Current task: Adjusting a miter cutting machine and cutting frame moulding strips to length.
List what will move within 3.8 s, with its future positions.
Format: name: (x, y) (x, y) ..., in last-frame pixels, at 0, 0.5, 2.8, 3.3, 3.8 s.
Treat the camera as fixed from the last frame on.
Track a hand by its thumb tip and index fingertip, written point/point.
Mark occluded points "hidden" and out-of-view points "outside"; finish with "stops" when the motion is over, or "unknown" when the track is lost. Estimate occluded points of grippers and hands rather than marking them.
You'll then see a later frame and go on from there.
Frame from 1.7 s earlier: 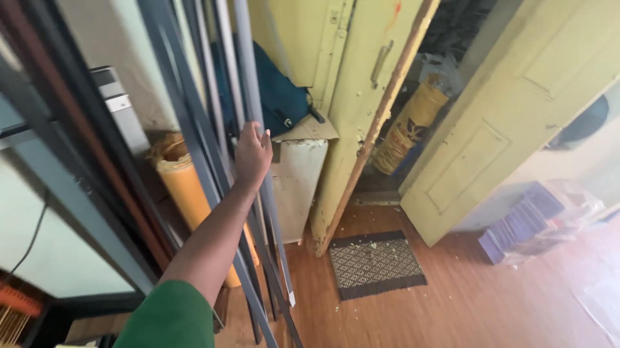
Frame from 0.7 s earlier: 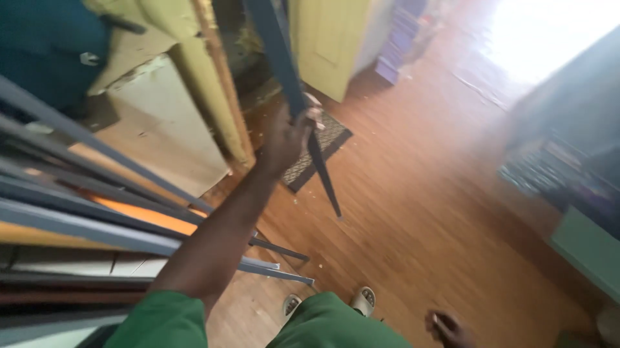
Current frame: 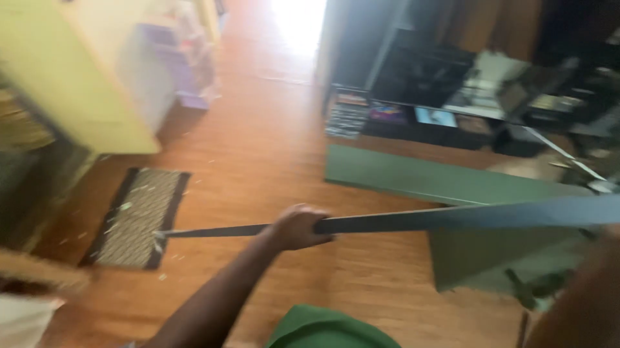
long grey moulding strip: (387, 222) (510, 211) hidden (501, 140) (489, 165)
left hand: (333, 236)/(326, 225) (316, 127)/(318, 125) unknown

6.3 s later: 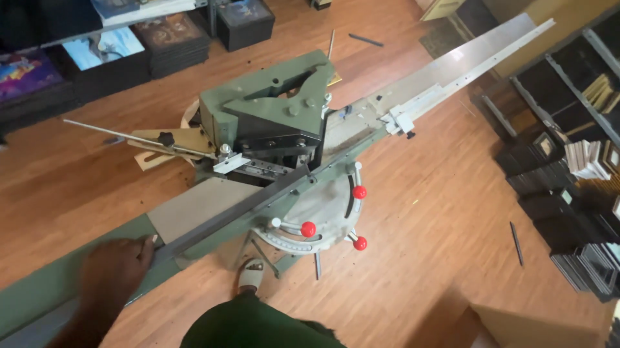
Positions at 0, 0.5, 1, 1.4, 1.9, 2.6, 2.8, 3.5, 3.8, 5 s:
long grey moulding strip: (170, 249) (162, 248) (156, 246) (155, 250) (166, 252) stops
cutter adjustment lever with red knob: (359, 243) (359, 243) (359, 243) (357, 255) (372, 237) (374, 230) (374, 230) (368, 237) (383, 217) (382, 204)
left hand: (152, 242)/(137, 255) (149, 236)/(132, 243) (145, 233)/(129, 247) (146, 235)/(136, 243) (144, 240)/(132, 258) (142, 240)/(127, 254) (141, 238)/(128, 254) stops

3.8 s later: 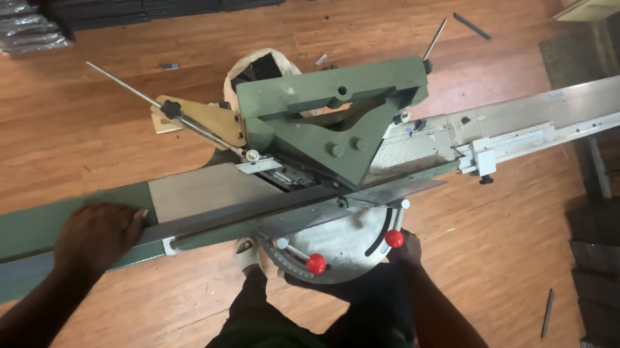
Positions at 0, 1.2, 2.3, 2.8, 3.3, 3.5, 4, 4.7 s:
long grey moulding strip: (163, 231) (160, 228) (161, 226) (164, 224) (166, 219) (160, 218) (198, 215) (229, 201)
cutter adjustment lever with red knob: (404, 246) (406, 231) (406, 233) (414, 229) (416, 238) (396, 253) (394, 257) (394, 259)
left hand: (141, 214)/(128, 228) (138, 212)/(128, 222) (135, 209)/(123, 218) (140, 209)/(120, 223) (142, 203)/(125, 213) (149, 211)/(126, 219) (203, 217)/(190, 211) (221, 209)/(215, 208)
right hand: (387, 237)/(388, 238) (387, 228)/(389, 225) (387, 230)/(389, 226) (396, 226)/(398, 226) (394, 231)/(399, 229) (378, 241)/(385, 240) (371, 245)/(381, 247) (381, 246)/(383, 246)

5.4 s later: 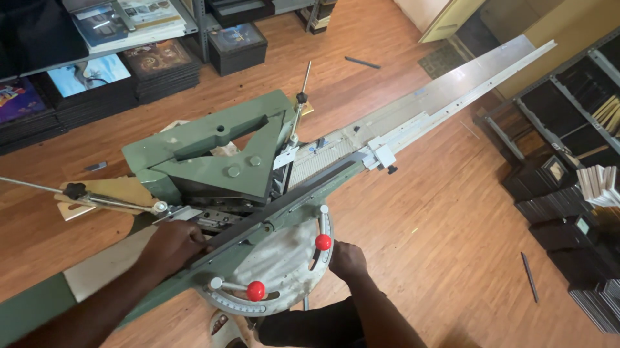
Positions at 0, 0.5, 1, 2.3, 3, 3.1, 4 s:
long grey moulding strip: (203, 249) (192, 258) (194, 254) (191, 259) (184, 256) (181, 257) (177, 256)
left hand: (205, 245)/(199, 247) (187, 239)/(185, 242) (187, 252)/(186, 254) (182, 255)/(174, 261) (185, 256)/(170, 259) (180, 256)/(168, 261) (179, 253)/(167, 257)
right hand: (330, 253)/(331, 250) (328, 250)/(331, 250) (330, 251)/(332, 249) (363, 156)/(364, 158) (335, 256)/(333, 236) (325, 258)/(324, 241) (324, 245)/(333, 244)

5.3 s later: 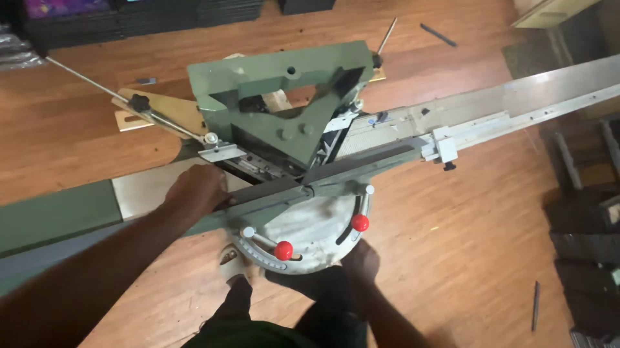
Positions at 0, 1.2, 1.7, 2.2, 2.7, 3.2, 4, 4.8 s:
long grey moulding strip: (145, 224) (132, 235) (150, 230) (163, 232) (169, 233) (186, 220) (189, 222) (210, 205)
short grey mitered moulding piece: (363, 159) (363, 159) (366, 162) (399, 152) (316, 279) (300, 280) (308, 280) (307, 267)
cutter adjustment lever with red knob: (360, 259) (359, 265) (362, 280) (362, 280) (362, 280) (362, 280) (362, 280) (353, 274)
left hand: (231, 197)/(218, 197) (233, 202)/(221, 195) (232, 199)/(226, 196) (232, 208)/(219, 202) (243, 210)/(239, 204) (183, 212)/(181, 209) (183, 224)/(179, 221) (205, 205)/(207, 201)
right hand: (357, 238)/(363, 240) (346, 246)/(353, 248) (390, 144)/(385, 136) (424, 148)/(424, 141) (322, 270)/(326, 273) (313, 266)/(318, 274) (311, 261)/(316, 272) (342, 254)/(351, 253)

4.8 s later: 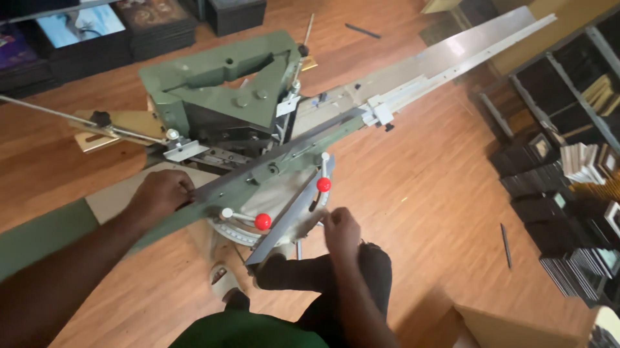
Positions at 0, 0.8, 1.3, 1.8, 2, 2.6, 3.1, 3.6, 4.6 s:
long grey moulding strip: (196, 196) (192, 210) (191, 211) (189, 209) (120, 243) (115, 244) (104, 244) (100, 242) (112, 227)
short grey mitered moulding piece: hidden hidden hidden hidden (326, 143) (326, 143) (326, 143) (326, 143) (339, 119)
cutter adjustment lever with red knob: (337, 228) (347, 223) (347, 225) (346, 212) (351, 203) (345, 222) (351, 196) (327, 244) (342, 227)
left hand: (191, 197)/(192, 193) (196, 212)/(177, 210) (193, 211)/(180, 210) (195, 212)/(177, 209) (194, 209)/(178, 207) (195, 210)/(177, 208) (195, 205)/(175, 205) (189, 202)/(174, 197) (193, 194)/(188, 192)
right hand: (325, 216)/(333, 215) (329, 217)/(337, 218) (328, 220)/(335, 221) (328, 208)/(335, 208) (332, 201)/(339, 199) (330, 217)/(336, 216) (337, 196)/(342, 193) (314, 236)/(319, 235) (365, 112)/(360, 108)

